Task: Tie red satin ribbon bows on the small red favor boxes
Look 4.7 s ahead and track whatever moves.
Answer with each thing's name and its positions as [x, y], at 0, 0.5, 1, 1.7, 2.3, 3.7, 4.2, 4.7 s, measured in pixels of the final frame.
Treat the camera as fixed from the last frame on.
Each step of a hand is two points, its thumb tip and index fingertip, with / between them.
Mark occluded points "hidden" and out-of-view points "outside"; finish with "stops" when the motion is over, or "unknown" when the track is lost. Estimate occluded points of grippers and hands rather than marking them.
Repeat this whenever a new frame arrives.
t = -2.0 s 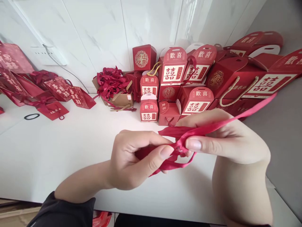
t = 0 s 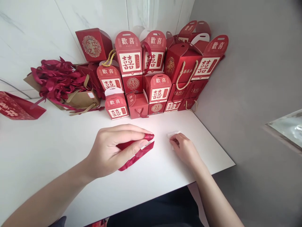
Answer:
red satin ribbon: [145, 137] [132, 155] [151, 145] [155, 149] [158, 153] [162, 162] [154, 147] [137, 152]
white tissue: [174, 136] hidden hidden hidden [164, 150] [160, 138] [164, 144] hidden
left hand: [143, 143]/[153, 140] [146, 148]/[154, 153] [147, 148]/[154, 147] [150, 150]/[156, 153] [152, 156]/[159, 156] [151, 157]/[156, 157] [150, 148]/[161, 152] [149, 146]/[157, 147]
right hand: [172, 141]/[170, 142] [160, 154]/[155, 143] [159, 141]/[155, 145] [163, 153]/[160, 148] [171, 142]/[168, 145] [166, 133]/[162, 136] [175, 137]/[174, 134] [165, 151]/[155, 141]

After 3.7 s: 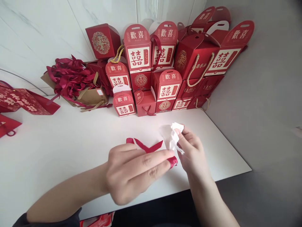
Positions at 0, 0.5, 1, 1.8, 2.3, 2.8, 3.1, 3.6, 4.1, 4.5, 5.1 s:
red satin ribbon: [172, 162] [164, 145] [146, 150] [147, 144] [145, 143] [147, 147] [143, 148] [143, 151] [145, 152] [145, 146] [144, 146]
white tissue: [175, 137] [183, 148] [168, 146] [166, 132] [157, 135] [163, 144] [158, 130] [160, 138] [160, 134] [170, 148] [164, 150]
left hand: [161, 156]/[165, 156] [160, 146]/[171, 152] [159, 144]/[167, 145] [157, 139]/[164, 140] [154, 137]/[155, 143] [159, 142]/[166, 144] [157, 140]/[162, 144] [159, 144]/[163, 148] [158, 141]/[162, 144] [159, 145]/[169, 146] [158, 144]/[164, 147]
right hand: [175, 131]/[171, 134] [187, 135]/[185, 133] [175, 151]/[165, 140] [175, 130]/[170, 128] [164, 140]/[157, 137] [170, 137]/[166, 139] [167, 146]/[161, 139] [165, 143]/[163, 142] [168, 145]/[162, 141] [180, 137]/[175, 140] [178, 144]/[171, 146]

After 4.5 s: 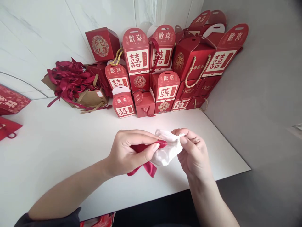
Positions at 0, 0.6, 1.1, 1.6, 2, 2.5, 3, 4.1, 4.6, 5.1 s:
white tissue: [168, 148] [162, 150] [166, 146] [156, 138] [157, 141] [160, 146] [165, 151] [168, 155] [169, 156] [188, 136]
left hand: [157, 145]/[167, 146] [157, 145]/[163, 148] [156, 144]/[163, 144] [154, 140]/[156, 148] [155, 142]/[158, 150] [157, 144]/[162, 147] [159, 147]/[165, 151] [158, 149]/[167, 150] [157, 148]/[166, 149] [152, 143]/[157, 144]
right hand: [178, 138]/[173, 141] [176, 144]/[169, 147] [174, 138]/[171, 141] [163, 142]/[157, 139] [165, 144]/[160, 141] [166, 145]/[162, 140] [166, 144]/[164, 146] [176, 144]/[171, 144] [176, 144]/[174, 144] [202, 130]/[202, 127]

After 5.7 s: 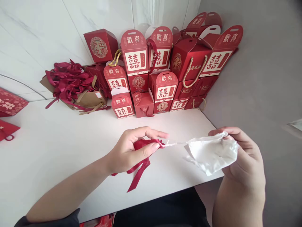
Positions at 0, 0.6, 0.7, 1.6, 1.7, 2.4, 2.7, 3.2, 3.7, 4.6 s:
red satin ribbon: [146, 143] [145, 144] [145, 143] [145, 140] [145, 143] [147, 145] [148, 145] [145, 140] [141, 135] [145, 135]
white tissue: [212, 153] [161, 155] [157, 156] [184, 169] [173, 171] [166, 166] [166, 170] [169, 181] [171, 187] [163, 145]
left hand: [158, 145]/[161, 146] [159, 147]/[162, 148] [159, 146]/[161, 147] [156, 144]/[156, 143] [156, 147]/[157, 146] [156, 148]/[159, 147] [158, 148]/[159, 148] [156, 142]/[157, 141] [152, 137]/[153, 135] [159, 140]/[155, 143]
right hand: [223, 135]/[220, 133] [168, 151]/[165, 145] [165, 151]/[163, 146] [181, 141]/[172, 139] [167, 150]/[161, 144] [165, 148]/[161, 148] [168, 147]/[166, 150] [157, 155]/[154, 153] [160, 150]/[154, 157] [170, 148]/[164, 143]

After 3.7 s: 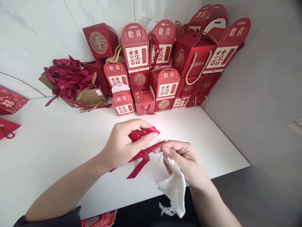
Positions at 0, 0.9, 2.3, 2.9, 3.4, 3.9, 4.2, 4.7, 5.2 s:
red satin ribbon: [143, 133] [147, 133] [142, 135] [139, 135] [139, 130] [140, 131] [142, 132] [141, 129] [155, 139]
white tissue: [174, 186] [165, 143] [160, 147] [164, 147] [164, 137] [167, 139] [168, 141] [164, 138] [179, 140]
left hand: [154, 135]/[155, 134] [161, 138]/[157, 141] [155, 143]/[149, 146] [154, 145]/[147, 146] [151, 138]/[151, 139] [151, 137]/[147, 145] [154, 137]/[151, 143] [152, 133]/[147, 141] [154, 136]/[160, 146]
right hand: [162, 148]/[156, 155] [173, 146]/[166, 141] [174, 157]/[162, 139] [203, 146]/[197, 146] outside unknown

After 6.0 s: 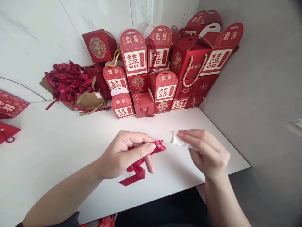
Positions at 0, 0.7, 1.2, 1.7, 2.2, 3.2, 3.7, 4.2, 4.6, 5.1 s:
red satin ribbon: [158, 146] [148, 134] [149, 128] [149, 127] [138, 127] [135, 104] [167, 103] [209, 101] [196, 113] [177, 128]
red satin ribbon: hidden hidden hidden hidden hidden [67, 170] [96, 159] [80, 152] stops
white tissue: [180, 140] [230, 121] [215, 136] [209, 137] [226, 145] [226, 145] [226, 145] [226, 145] hidden hidden
small red favor box: [123, 106] [123, 106] [123, 106] [123, 106] [123, 106] [123, 106] [123, 106] [123, 106] [122, 110] [129, 128]
left hand: [156, 145]/[160, 157] [152, 135]/[150, 146] [157, 138]/[160, 127] [152, 138]/[159, 125] [138, 123]/[144, 126] [131, 114]/[135, 118] [131, 137]/[132, 138] [105, 112]/[101, 116] [123, 109]/[119, 111] [128, 130]/[126, 131]
right hand: [189, 140]/[179, 136] [237, 122]/[235, 117] [225, 131]/[219, 127] [210, 132]/[208, 131] [139, 111]/[129, 110] [142, 82]/[137, 87] unknown

